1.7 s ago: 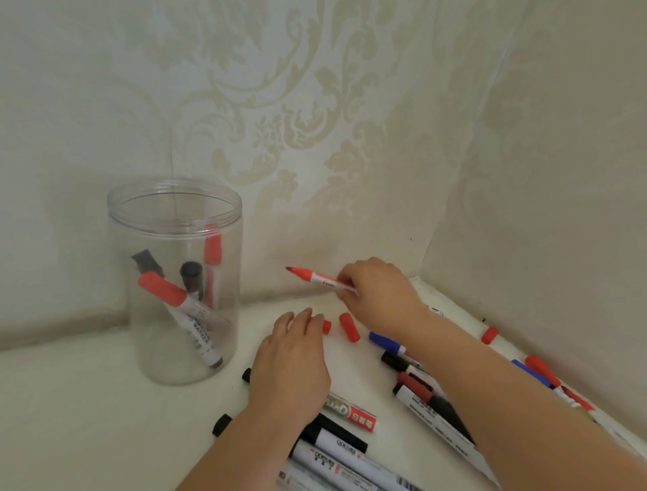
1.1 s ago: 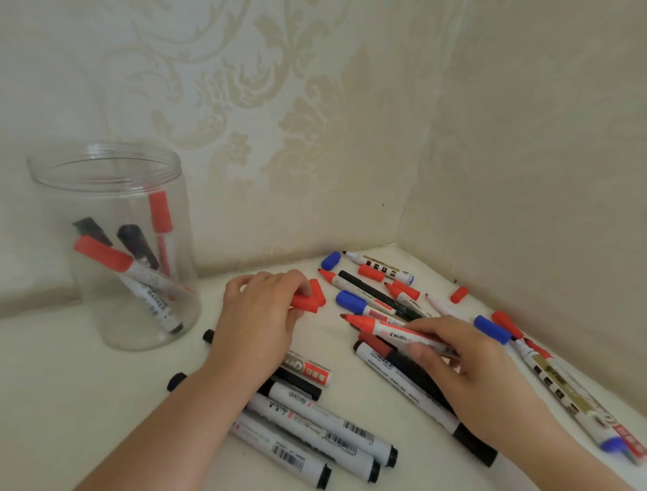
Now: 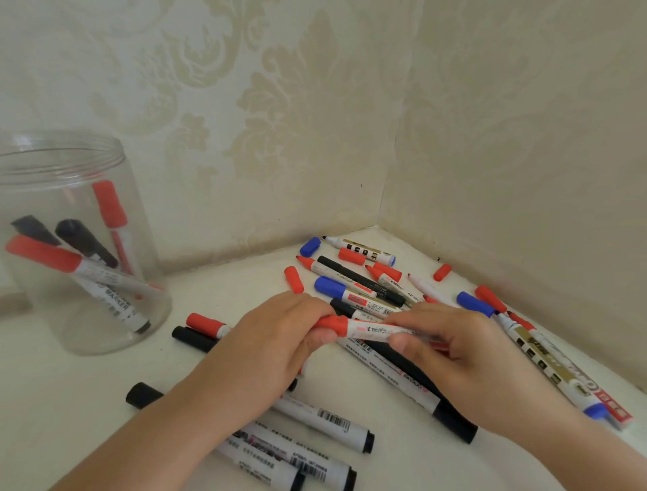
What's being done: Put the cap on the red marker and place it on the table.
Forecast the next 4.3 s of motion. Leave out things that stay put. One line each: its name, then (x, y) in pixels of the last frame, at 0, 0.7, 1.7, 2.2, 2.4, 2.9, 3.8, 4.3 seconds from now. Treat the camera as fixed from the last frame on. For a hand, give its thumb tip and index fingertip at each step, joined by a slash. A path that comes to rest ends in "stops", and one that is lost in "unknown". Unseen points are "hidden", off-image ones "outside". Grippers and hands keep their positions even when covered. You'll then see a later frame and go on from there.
red whiteboard marker: (379, 331) (351, 367) (361, 398) stops
red marker cap: (332, 325) (313, 341) (308, 350) stops
red whiteboard marker: (340, 278) (340, 278) (327, 266) (303, 253) (371, 244) (416, 316) (419, 346) (428, 317)
red marker cap: (293, 279) (293, 279) (292, 266) (295, 273) (300, 284) (321, 302) (370, 335) (377, 297)
left hand: (348, 333)/(344, 332) (305, 307)/(325, 289) (293, 259)/(277, 270) (309, 273)/(305, 261) (316, 284)/(313, 268) (337, 306)/(342, 297) (383, 347)/(377, 338) (358, 326)/(370, 284)
right hand: (383, 332)/(360, 316) (339, 365)/(340, 337) (346, 271)/(350, 276) (348, 265)/(342, 264) (372, 254)/(370, 255) (422, 322)/(410, 310) (414, 335)/(399, 338) (442, 315)/(417, 284)

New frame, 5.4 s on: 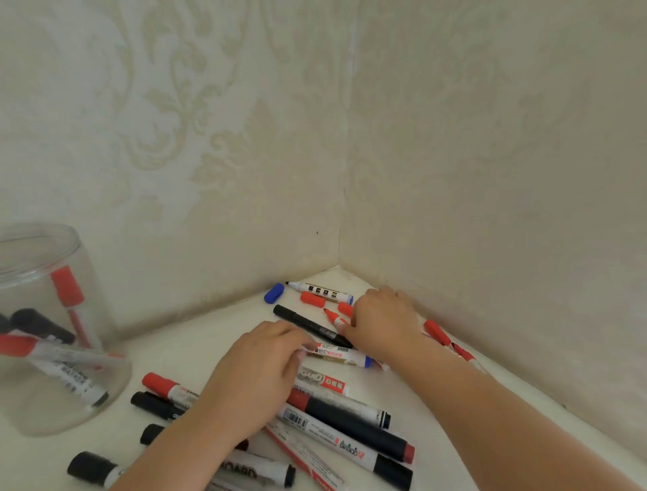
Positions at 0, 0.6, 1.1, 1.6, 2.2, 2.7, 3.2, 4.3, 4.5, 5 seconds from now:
red whiteboard marker: (341, 322) (388, 339) (402, 342) (401, 338) (373, 362) (369, 373) (359, 390) (333, 381) stops
red marker cap: (312, 300) (321, 300) (318, 301) (314, 302) (286, 352) (314, 368) (324, 377) (273, 348) (266, 344) (266, 344)
red whiteboard marker: (411, 377) (411, 377) (411, 377) (411, 377) (411, 377) (411, 377) (411, 377) (411, 377) (411, 377) (396, 358)
left hand: (308, 339)/(327, 329) (323, 297)/(324, 292) (330, 302)/(320, 295) (330, 310)/(335, 283) (305, 366)/(309, 348) (330, 388)/(335, 364) (333, 386)/(332, 384) (315, 379)/(325, 370) (314, 380)/(326, 376) (341, 326)/(352, 306)
right hand: (336, 312)/(358, 316) (369, 340)/(383, 346) (377, 335)/(387, 338) (384, 334)/(393, 343) (365, 363)/(352, 350) (357, 379)/(347, 358) (357, 384)/(346, 386) (404, 328)/(383, 329) (404, 328)/(393, 326) (399, 359)/(411, 369)

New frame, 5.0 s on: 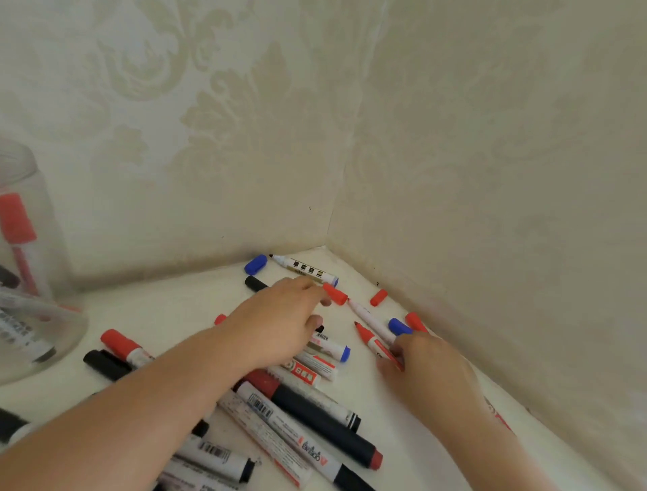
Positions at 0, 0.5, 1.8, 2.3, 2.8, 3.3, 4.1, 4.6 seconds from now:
red whiteboard marker: (380, 347) (405, 326) (377, 380) (368, 402) (325, 349) (333, 357) (349, 348) (349, 348)
red marker cap: (335, 294) (340, 295) (308, 362) (312, 383) (256, 317) (250, 306) stops
thin white marker with red tip: (374, 324) (374, 324) (374, 324) (374, 324) (374, 324) (379, 374) (492, 330) (491, 345)
left hand: (327, 308)/(340, 289) (331, 284)/(339, 275) (325, 383)/(326, 364) (321, 401)/(308, 392) (276, 333)/(287, 319) (311, 374)/(325, 329) (307, 366)/(313, 347) (394, 329)/(410, 319)
right hand: (380, 348)/(390, 359) (401, 340)/(400, 345) (355, 382)/(354, 366) (347, 395)/(345, 396) (426, 315)/(409, 318) (376, 367)/(361, 355) (471, 314)/(463, 319) (480, 315)/(464, 328)

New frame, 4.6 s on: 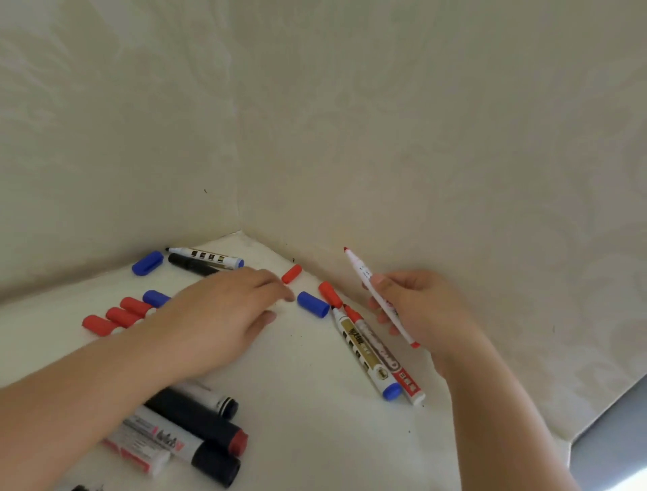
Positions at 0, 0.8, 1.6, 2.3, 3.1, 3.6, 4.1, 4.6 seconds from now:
thin white marker with red tip: (381, 298) (369, 288) (348, 276) (279, 302) (286, 322) (333, 281) (345, 287) (342, 272)
red marker cap: (331, 295) (331, 295) (268, 274) (209, 289) (243, 324) (220, 296) (242, 317) (261, 340)
blue marker cap: (313, 304) (286, 323) (291, 326) stops
left hand: (281, 302)/(304, 288) (296, 328)/(304, 313) (276, 282)/(276, 273) (204, 277)/(238, 269) (250, 328)/(258, 320) (228, 298)/(235, 284) (245, 317)/(255, 308) (274, 287)/(279, 265)
right hand: (374, 270)/(360, 286) (367, 270)/(358, 289) (353, 273)/(343, 279) (279, 310)/(270, 300) (272, 324)/(263, 321) (344, 281)/(335, 279) (351, 270)/(329, 293) (359, 268)/(346, 289)

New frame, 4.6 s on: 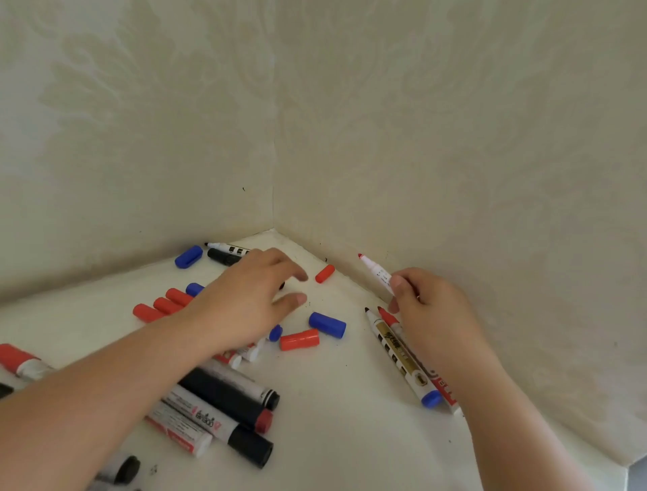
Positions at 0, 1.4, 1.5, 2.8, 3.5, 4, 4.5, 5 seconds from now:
thin white marker with red tip: (382, 275) (265, 331) (260, 334) (242, 355) (243, 357) (145, 323) stops
small red cap: (325, 273) (226, 325) (226, 330) (201, 345) (154, 329) (117, 316) stops
red whiteboard marker: (420, 361) (420, 361) (420, 361) (420, 361) (420, 361) (387, 327) (333, 322) (323, 328)
red marker cap: (299, 340) (299, 340) (299, 340) (299, 340) (299, 340) (275, 338) (256, 325) (265, 323)
left hand: (313, 286)/(316, 265) (256, 331)/(254, 317) (258, 334)/(257, 320) (225, 289)/(241, 267) (242, 341)/(259, 342) (279, 341)/(288, 339) (257, 329)/(267, 317) (271, 327)/(280, 315)
right hand: (398, 272)/(385, 293) (304, 323)/(289, 309) (299, 327)/(285, 314) (286, 356)/(262, 308) (381, 323)/(389, 309) (369, 315)/(366, 304) (331, 329)/(324, 325) (320, 340)/(300, 320)

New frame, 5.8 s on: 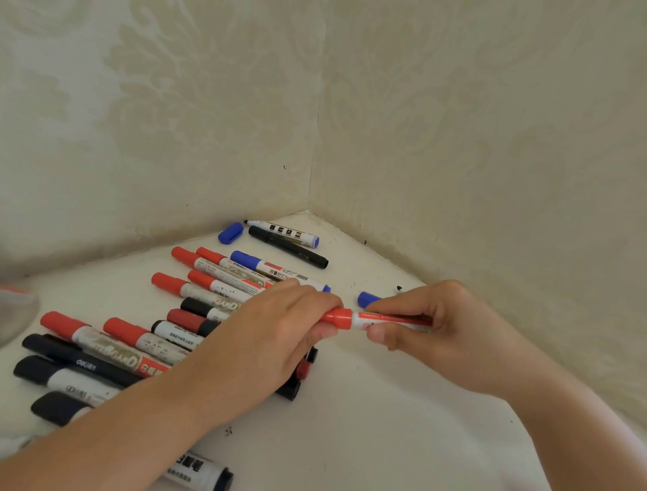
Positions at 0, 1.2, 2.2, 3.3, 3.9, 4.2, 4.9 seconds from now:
red whiteboard marker: (382, 321) (331, 342) stops
red marker cap: (337, 318) hidden hidden hidden hidden (277, 300) (277, 300)
blue whiteboard marker: hidden (401, 285) (377, 299) (377, 317) (401, 296) (391, 313) hidden
blue marker cap: (369, 301) (369, 301) (302, 280) (329, 311) (362, 274) (354, 294) (354, 294)
blue whiteboard marker: (282, 232) (282, 232) (282, 232) (282, 232) (282, 232) (282, 232) (288, 216)
blue marker cap: (231, 233) (231, 233) (231, 233) (231, 233) (231, 233) (231, 233) (240, 220)
left hand: (335, 321)/(337, 310) (329, 312)/(335, 308) (301, 283)/(306, 277) (326, 313)/(335, 298) (309, 285)/(321, 252) (260, 244)/(267, 230) (228, 221)/(233, 210)
right hand: (362, 327)/(352, 323) (387, 294)/(397, 290) (363, 306)/(374, 316) (348, 318)/(350, 330) (394, 297)/(372, 283) (390, 286)/(377, 269) (309, 222)/(310, 222)

